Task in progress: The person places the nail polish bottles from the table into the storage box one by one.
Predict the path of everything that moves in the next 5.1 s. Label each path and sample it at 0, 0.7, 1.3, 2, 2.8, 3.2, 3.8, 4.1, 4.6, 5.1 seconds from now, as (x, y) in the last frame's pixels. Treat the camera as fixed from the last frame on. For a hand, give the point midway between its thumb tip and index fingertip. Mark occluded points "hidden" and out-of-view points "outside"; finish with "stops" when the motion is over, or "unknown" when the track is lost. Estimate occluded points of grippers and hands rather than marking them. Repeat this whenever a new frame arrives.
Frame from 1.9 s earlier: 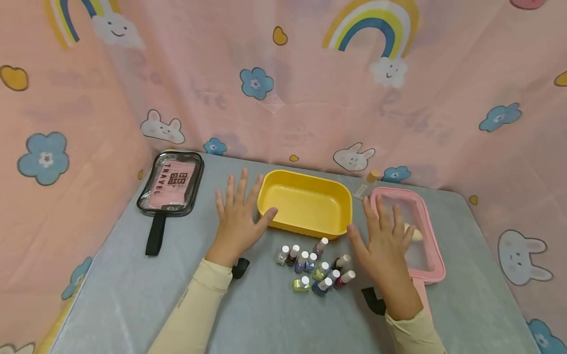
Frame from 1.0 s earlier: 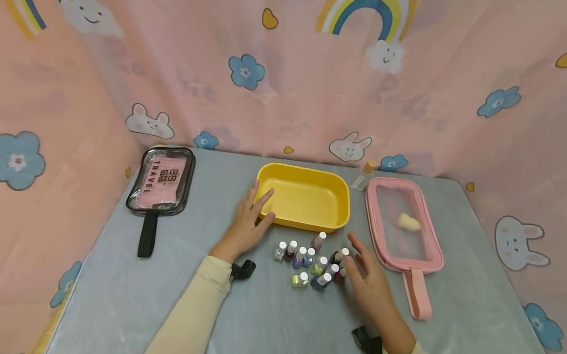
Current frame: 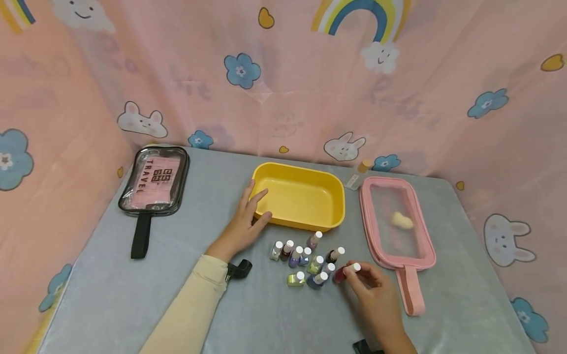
red nail polish bottle: (346, 273) (290, 166) (263, 177) stops
pink nail polish bottle: (314, 241) (314, 241) (314, 241) (314, 241) (314, 241) (314, 239) (295, 175) (274, 176) stops
right hand: (355, 264) (298, 164) (272, 174) (288, 167) (322, 229) (322, 236) (303, 172) (282, 171) (282, 174) (309, 163)

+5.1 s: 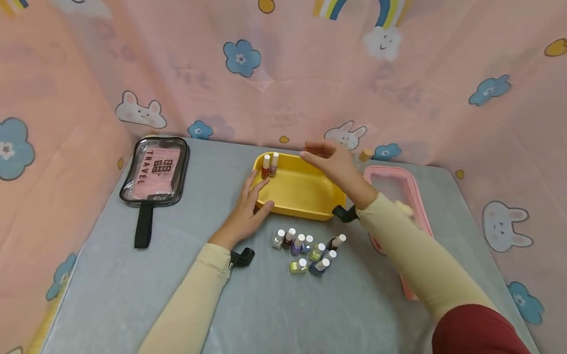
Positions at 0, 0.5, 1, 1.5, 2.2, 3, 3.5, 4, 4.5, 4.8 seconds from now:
dark brown nail polish bottle: (335, 243) (335, 243) (335, 240) (340, 194) (330, 204) stops
lavender nail polish bottle: (329, 258) (329, 258) (329, 258) (329, 258) (329, 258) (329, 258) (339, 232) (324, 201) stops
right hand: (310, 153) (348, 234) (344, 235) (352, 188) (338, 202) (338, 251) (347, 222) (333, 195) (331, 200) (338, 205)

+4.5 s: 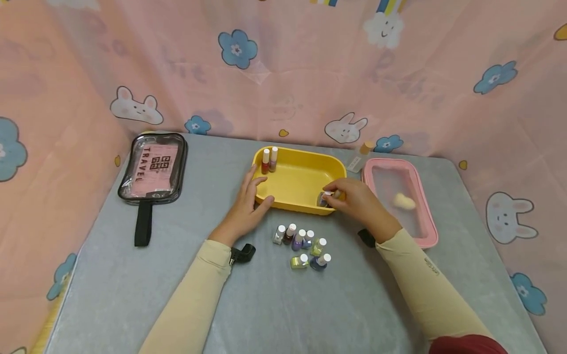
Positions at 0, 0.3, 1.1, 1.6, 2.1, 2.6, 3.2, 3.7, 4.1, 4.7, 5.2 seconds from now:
dark blue nail polish bottle: (320, 263) (320, 263) (323, 262) (340, 162) (330, 171) stops
yellow-green nail polish bottle: (318, 248) (318, 248) (318, 248) (318, 248) (318, 248) (318, 248) (318, 248) (318, 247) (336, 166) (322, 175) (323, 173)
right hand: (332, 194) (339, 200) (336, 253) (350, 156) (339, 166) (352, 169) (329, 239) (326, 242) (345, 162) (330, 169) (339, 181)

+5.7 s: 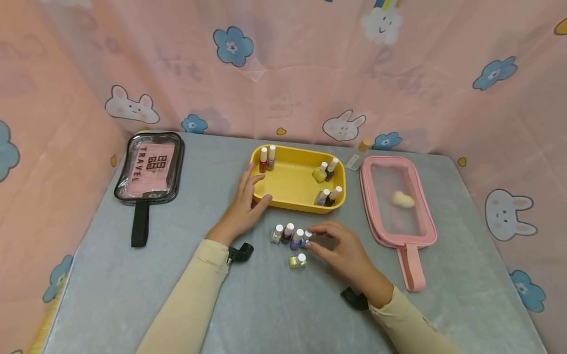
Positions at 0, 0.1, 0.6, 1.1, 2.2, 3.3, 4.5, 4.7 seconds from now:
light blue glitter nail polish bottle: (306, 239) (306, 239) (311, 230) (267, 179) (257, 186) stops
purple nail polish bottle: (297, 240) (297, 240) (297, 240) (297, 240) (297, 240) (297, 241) (265, 187) (265, 187)
right hand: (314, 237) (314, 235) (317, 222) (273, 175) (286, 180) (306, 236) (273, 187) (273, 187)

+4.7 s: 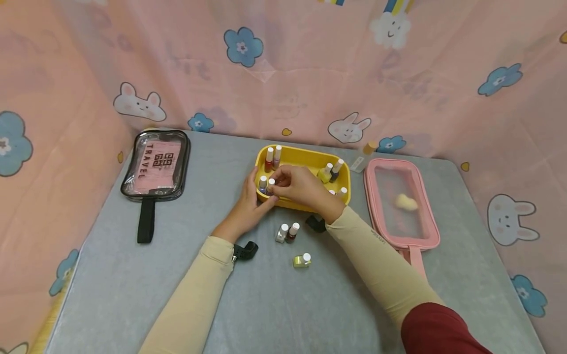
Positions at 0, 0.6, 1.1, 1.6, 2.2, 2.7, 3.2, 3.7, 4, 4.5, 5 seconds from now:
maroon nail polish bottle: (291, 234) (291, 234) (291, 234) (294, 233) (298, 207) (287, 171) stops
right hand: (279, 187) (301, 197) (300, 232) (301, 231) (305, 203) (294, 165) (293, 170) (299, 165) (311, 187) (308, 261) (310, 258)

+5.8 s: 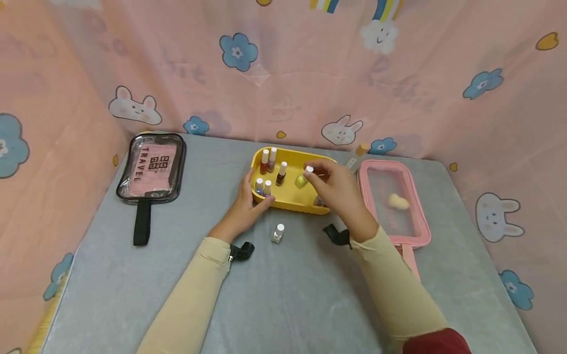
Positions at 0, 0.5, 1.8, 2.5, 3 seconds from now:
lime glitter nail polish bottle: (303, 178) (291, 179) stops
silver nail polish bottle: (277, 234) (277, 234) (277, 234) (278, 233) (305, 179)
right hand: (312, 173) (299, 171) (292, 218) (285, 229) (313, 175)

